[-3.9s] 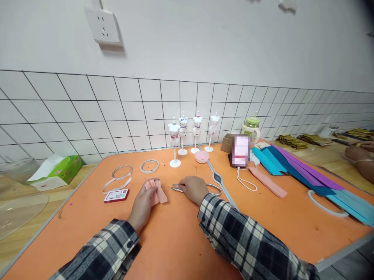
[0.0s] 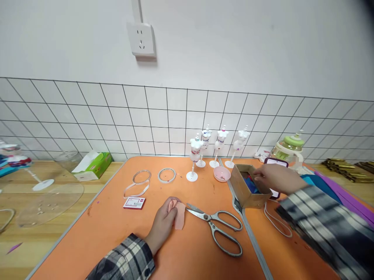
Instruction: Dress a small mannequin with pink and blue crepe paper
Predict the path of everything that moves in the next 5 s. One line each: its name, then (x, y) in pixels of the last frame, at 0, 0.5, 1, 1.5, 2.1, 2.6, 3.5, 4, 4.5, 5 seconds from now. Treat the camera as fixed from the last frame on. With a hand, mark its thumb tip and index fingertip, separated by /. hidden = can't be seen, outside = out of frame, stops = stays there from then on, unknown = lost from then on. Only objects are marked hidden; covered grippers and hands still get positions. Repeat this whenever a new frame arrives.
small cardboard box: (249, 186) (246, 179) (244, 173) (239, 172) stops
bunch of teal, pink and red paper scraps: (250, 184) (249, 177) (248, 172) (247, 167) (188, 186) (175, 181) (176, 167) (178, 163) stops
dark blue paper scraps: hidden hidden hidden hidden hidden (177, 185) (176, 178) (164, 182) (176, 177) (176, 175)
left hand: (176, 209)/(180, 208) (176, 210)/(180, 209) (176, 210)/(180, 209) (176, 210)/(180, 209) (175, 211)/(180, 209) (176, 211)/(180, 211) (177, 211)/(181, 210) (178, 210)/(182, 210) (177, 212)/(181, 210) (176, 201)/(175, 200)

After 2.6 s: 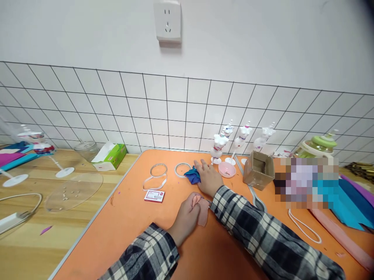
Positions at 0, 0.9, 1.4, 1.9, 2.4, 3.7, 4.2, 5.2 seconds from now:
silver scissors: hidden hidden hidden hidden (234, 217) (258, 219) stops
pink crepe paper strip: (202, 210) (203, 209) (203, 213) (203, 210) (201, 202) (216, 216) (219, 222) (219, 214)
bunch of teal, pink and red paper scraps: (192, 174) (193, 160) (195, 156) stops
dark blue paper scraps: (195, 178) (193, 171) (181, 174) (192, 171) stops
left hand: (199, 204)/(203, 204) (200, 204)/(204, 204) (201, 203)/(205, 203) (200, 205)/(204, 204) (199, 194)/(197, 194) (227, 223)/(218, 208) (225, 224)/(219, 219) (219, 221)/(219, 213)
right hand: (199, 180)/(196, 163) (197, 175)/(194, 167) (182, 180)/(183, 178) (199, 179)/(195, 176) (231, 219)/(227, 199) (219, 226)/(218, 222) (223, 222)/(228, 230) (228, 217)/(224, 213)

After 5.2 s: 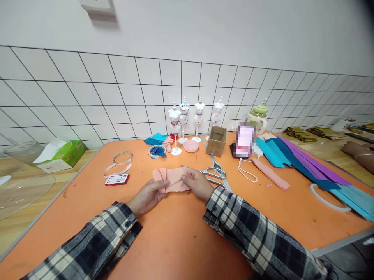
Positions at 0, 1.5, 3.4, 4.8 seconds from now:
silver scissors: (213, 175) (213, 175) (188, 204) (195, 183)
pink crepe paper strip: (172, 179) (180, 171) (161, 170) (152, 172)
left hand: (171, 183)/(174, 179) (168, 181)/(169, 175) (148, 173)/(150, 173) (153, 171)/(151, 169)
right hand: (180, 178)/(178, 178) (202, 161)/(202, 162) (184, 180)/(174, 208) (189, 181)/(185, 185)

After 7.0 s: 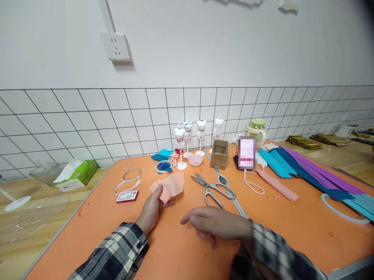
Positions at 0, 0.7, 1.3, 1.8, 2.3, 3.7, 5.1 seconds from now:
silver scissors: (213, 189) (213, 189) (213, 189) (207, 190) (211, 179) (193, 200) (196, 201)
pink crepe paper strip: (169, 186) (178, 188) (179, 188) (175, 185) (172, 185) (174, 187) (178, 188)
left hand: (164, 184)/(171, 183) (176, 190)/(180, 194) (174, 197)/(176, 192) (164, 188)/(165, 186) (159, 185)/(162, 185) (170, 189)/(170, 185) (172, 191)/(172, 187)
right hand: (195, 229)/(182, 242) (178, 194)/(175, 192) (188, 184)/(186, 184) (210, 194)/(210, 185) (208, 177)/(204, 185) (188, 200)/(188, 209) (189, 201)/(187, 210)

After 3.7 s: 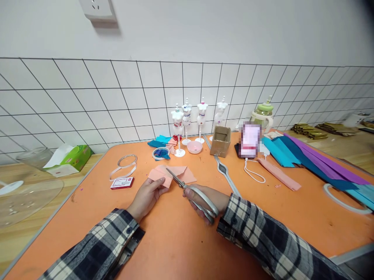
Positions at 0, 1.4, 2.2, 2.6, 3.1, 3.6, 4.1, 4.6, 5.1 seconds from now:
right hand: (185, 189)/(185, 197) (186, 190)/(184, 198) (182, 192)/(183, 198) (180, 193)/(182, 198) (182, 190)/(182, 198) (183, 190)/(183, 199) (184, 189)/(181, 198) (182, 191)/(183, 198) (179, 195)/(183, 198)

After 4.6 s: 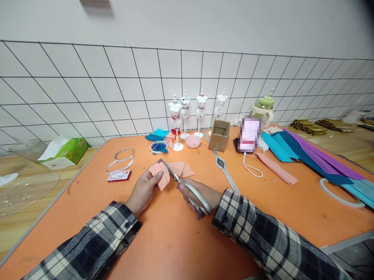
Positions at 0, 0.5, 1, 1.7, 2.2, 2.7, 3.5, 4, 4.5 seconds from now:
silver scissors: (185, 187) (184, 187) (183, 188) (184, 186) (184, 187) (182, 187) (182, 187) (194, 172) (203, 169)
small folded pink paper piece: hidden hidden hidden hidden hidden hidden (158, 174) (148, 162) (147, 165)
left hand: (164, 171)/(164, 160) (164, 170)/(165, 161) (166, 172)/(171, 164) (164, 172)/(169, 163) (164, 171)/(166, 162) (165, 174)/(167, 163) (168, 177)/(171, 171) (143, 164)/(151, 159) (178, 195)/(180, 185)
right hand: (178, 184)/(179, 191) (175, 188)/(179, 191) (178, 182)/(175, 191) (177, 184)/(175, 190) (177, 184)/(177, 190) (176, 188)/(176, 192) (179, 185)/(174, 192) (191, 178)/(189, 174) (206, 174)/(205, 164)

